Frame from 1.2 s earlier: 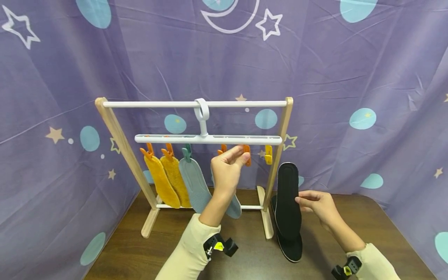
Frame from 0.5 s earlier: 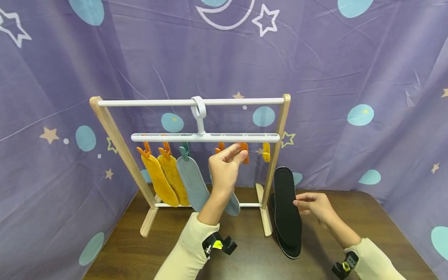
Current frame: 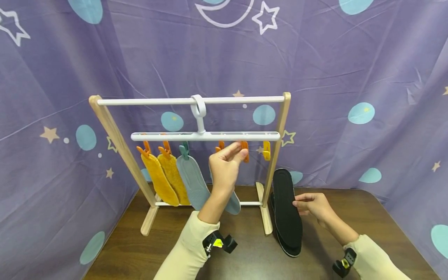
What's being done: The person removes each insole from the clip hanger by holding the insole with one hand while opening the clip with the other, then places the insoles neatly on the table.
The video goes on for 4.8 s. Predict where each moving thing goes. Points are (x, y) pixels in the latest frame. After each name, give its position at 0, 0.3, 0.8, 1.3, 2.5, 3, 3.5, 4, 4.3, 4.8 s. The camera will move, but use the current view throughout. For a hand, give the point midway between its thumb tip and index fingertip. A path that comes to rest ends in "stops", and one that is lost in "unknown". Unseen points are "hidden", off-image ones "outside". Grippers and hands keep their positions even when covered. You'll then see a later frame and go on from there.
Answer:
black insole: (287, 208) (286, 211) (286, 213) (286, 215) (286, 217) stops
right hand: (287, 202) (287, 204) (286, 206) (286, 209) stops

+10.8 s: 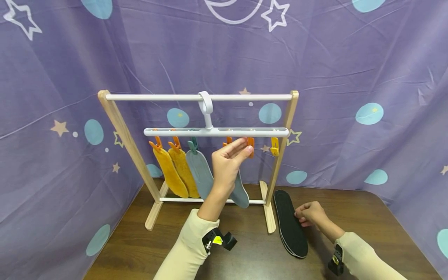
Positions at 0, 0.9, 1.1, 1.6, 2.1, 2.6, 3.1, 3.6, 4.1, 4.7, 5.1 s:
black insole: (290, 223) (282, 230) stops
gray-blue insole: (239, 186) (239, 186) (239, 186) (239, 186) (239, 186) (239, 186) (239, 186) (239, 186) (233, 182) (229, 186) (228, 188)
left hand: (245, 144) (243, 144) (242, 143) (232, 142) (218, 142) (220, 141) (224, 141) stops
right hand: (291, 214) (291, 211) (290, 206) (279, 187) (267, 176) (259, 173) (251, 174) (243, 176) (238, 178) (236, 182) (236, 183)

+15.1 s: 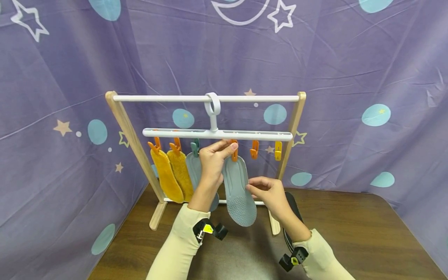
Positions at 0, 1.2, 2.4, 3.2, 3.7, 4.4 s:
gray-blue insole: (238, 191) (238, 193) (239, 193) (240, 194) (241, 196) (246, 197)

